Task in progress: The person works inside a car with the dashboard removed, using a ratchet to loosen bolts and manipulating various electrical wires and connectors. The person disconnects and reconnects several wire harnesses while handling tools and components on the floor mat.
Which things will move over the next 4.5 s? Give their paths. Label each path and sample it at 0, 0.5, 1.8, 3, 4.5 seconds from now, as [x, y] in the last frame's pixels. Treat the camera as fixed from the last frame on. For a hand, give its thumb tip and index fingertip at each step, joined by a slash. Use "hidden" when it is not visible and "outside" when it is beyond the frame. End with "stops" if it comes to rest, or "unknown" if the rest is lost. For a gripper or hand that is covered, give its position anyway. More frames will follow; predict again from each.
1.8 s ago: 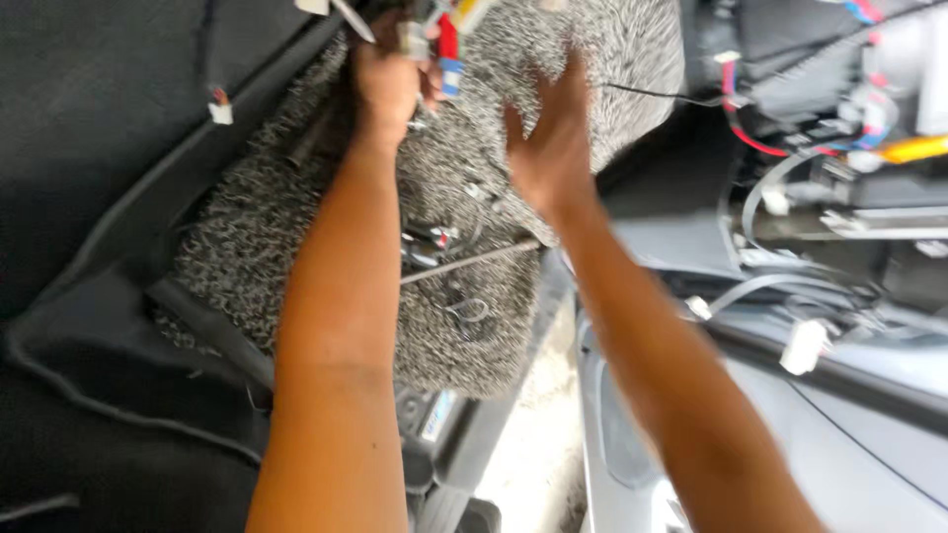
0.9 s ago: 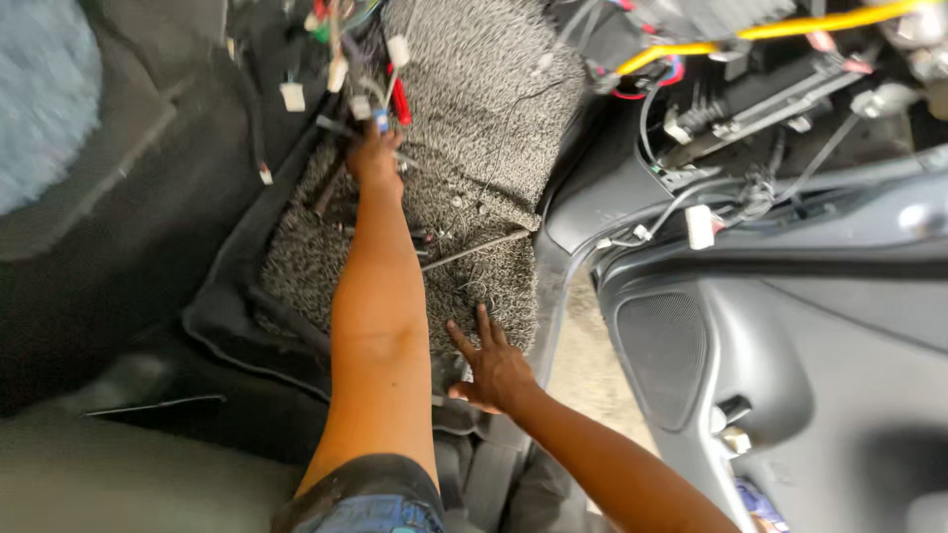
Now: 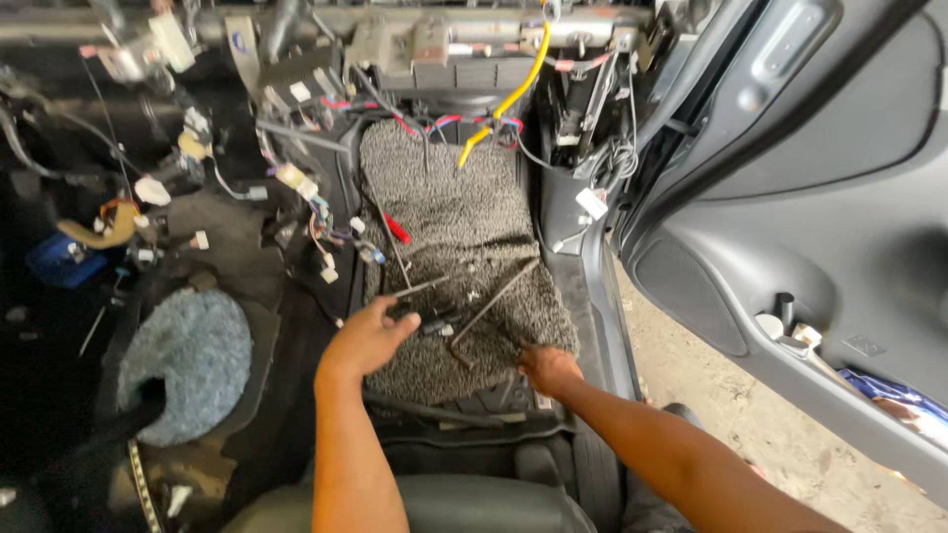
gray shaggy floor mat: [456, 259] [460, 283] [457, 273] stops
left hand: [416, 320]/[390, 298] [429, 320]/[406, 298] [430, 316]/[403, 297] [424, 299]/[401, 281] [328, 256]/[331, 255]
right hand: [523, 373]/[516, 359] [523, 428]/[516, 422] [626, 54]/[640, 27] [629, 56]/[647, 24] unknown

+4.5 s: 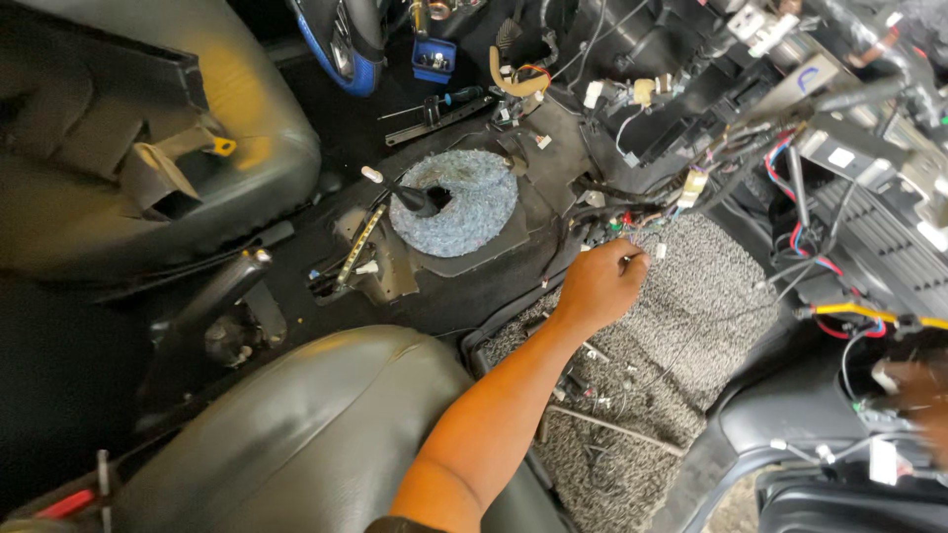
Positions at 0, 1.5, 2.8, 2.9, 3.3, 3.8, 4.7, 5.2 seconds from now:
tan foam-wrapped cable: [518, 86] [514, 85] [537, 141] [563, 138] [658, 159] [592, 159] [632, 130] [728, 7]
short wire harness with red and white connectors: hidden [530, 197] [569, 185] [569, 184] [581, 191] [570, 186] [543, 190] [562, 198]
left hand: [647, 259]/[642, 257] [529, 192]/[533, 192] [586, 211]/[566, 181] [587, 212]/[567, 181] [593, 213]/[572, 184] [582, 205]/[566, 176] [536, 203]/[544, 185] [556, 202]/[551, 199]

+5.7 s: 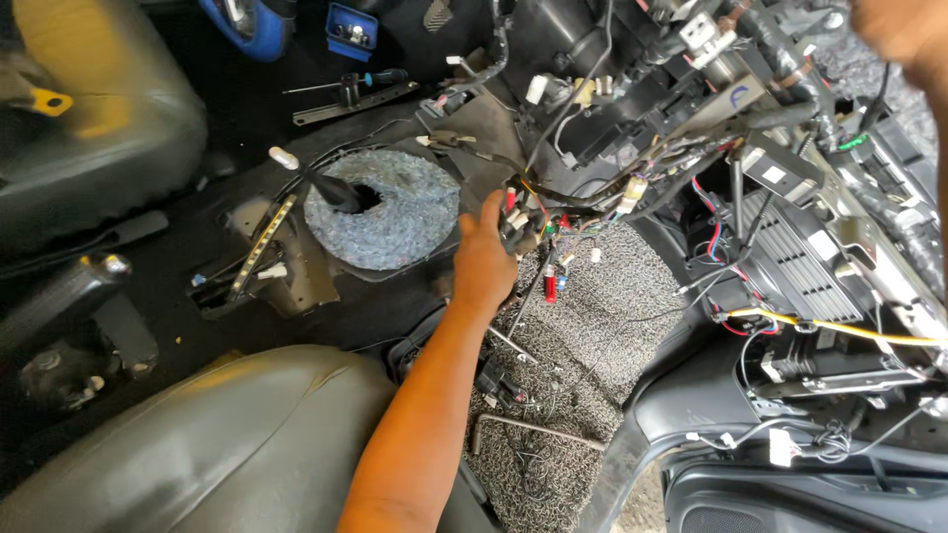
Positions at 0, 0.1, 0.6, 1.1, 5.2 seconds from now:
tan foam-wrapped cable: [702, 14] [706, 14] [729, 17] [492, 146] hidden
short wire harness with red and white connectors: [517, 216] [514, 215] [498, 202] [440, 167] [440, 181]
left hand: [507, 252]/[498, 193] [505, 249]/[501, 191] [504, 215]/[485, 214] [453, 176]/[462, 182] [470, 198]/[459, 190]
right hand: outside/[827, 5] outside/[816, 9] [759, 8]/[717, 11] [592, 109]/[603, 84] unknown

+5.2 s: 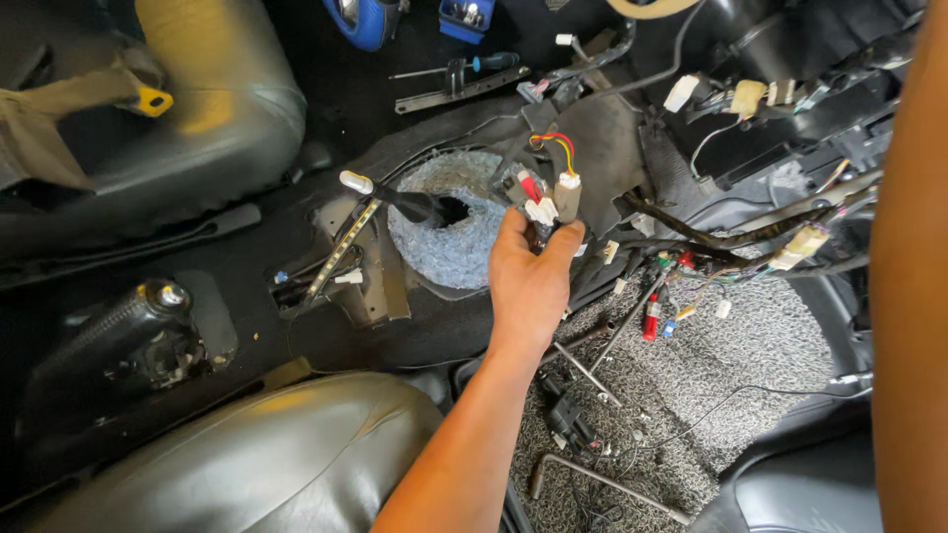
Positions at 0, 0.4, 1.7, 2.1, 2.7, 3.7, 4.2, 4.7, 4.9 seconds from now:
tan foam-wrapped cable: hidden [656, 14] hidden [675, 7] stops
short wire harness with red and white connectors: [541, 200] [561, 196] [714, 283] [708, 238] [833, 229] [655, 238] [545, 230] [503, 188] [497, 178]
left hand: [575, 225]/[563, 212] [589, 226]/[573, 223] [692, 316]/[706, 270] [713, 306]/[703, 244] [705, 294]/[723, 281] [677, 261]/[659, 224] [560, 216]/[534, 196] [546, 220]/[507, 191] [578, 243]/[566, 218]

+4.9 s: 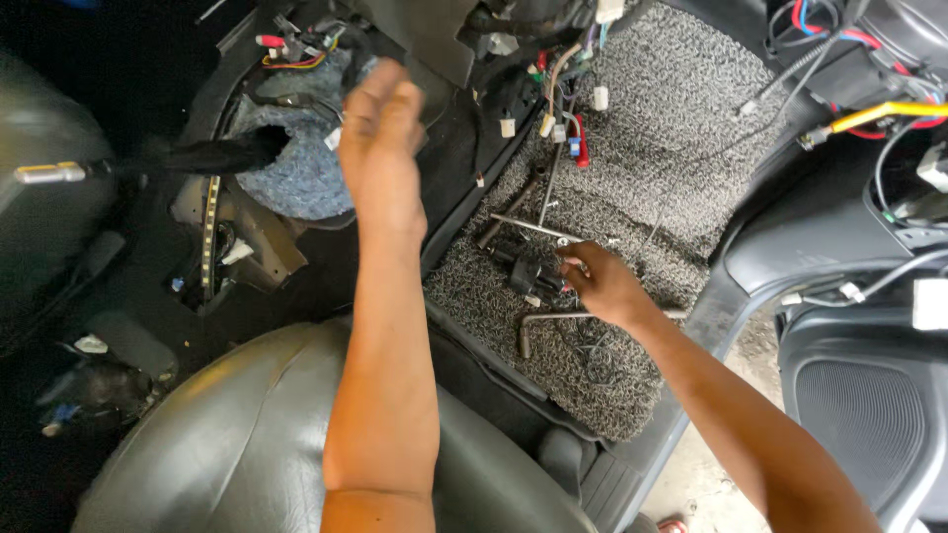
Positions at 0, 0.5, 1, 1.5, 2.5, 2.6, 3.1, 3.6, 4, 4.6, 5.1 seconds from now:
left hand: [406, 99]/[395, 78] [487, 132]/[462, 116] [469, 154]/[447, 142] [445, 147]/[425, 138] [461, 130]/[444, 123] [464, 131]/[448, 127] [422, 398]/[323, 368] [398, 413]/[323, 381] [392, 418]/[314, 388] outside outside
right hand: [568, 269]/[562, 255] [512, 279]/[539, 236] [511, 283]/[537, 241] [518, 267]/[514, 222] outside outside outside unknown

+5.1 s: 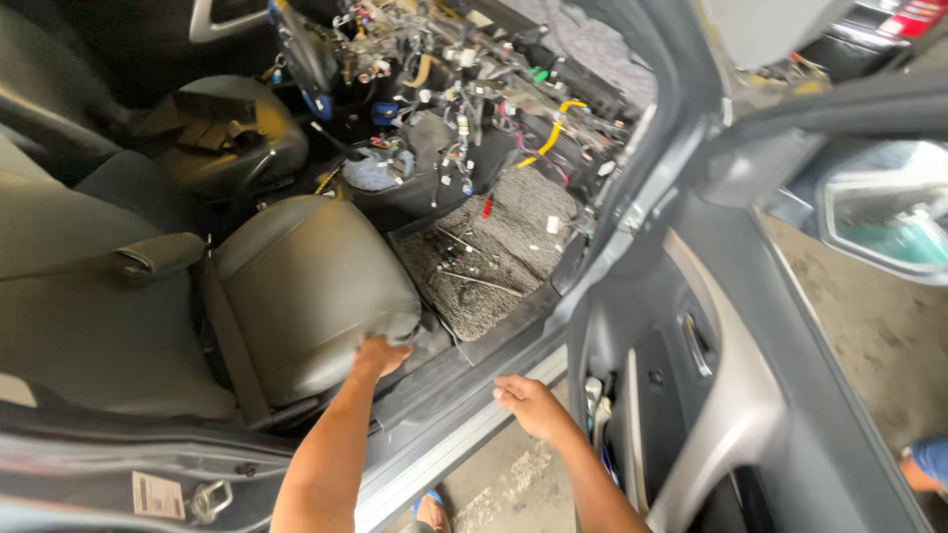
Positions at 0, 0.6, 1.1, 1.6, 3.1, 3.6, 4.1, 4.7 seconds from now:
gray car door: [733, 378] [754, 430] [750, 501] outside hidden hidden [653, 382] [786, 242]
left hand: [424, 341]/[394, 331] outside outside outside unknown
right hand: [493, 389]/[491, 375] [552, 425]/[546, 409] outside outside outside outside outside outside

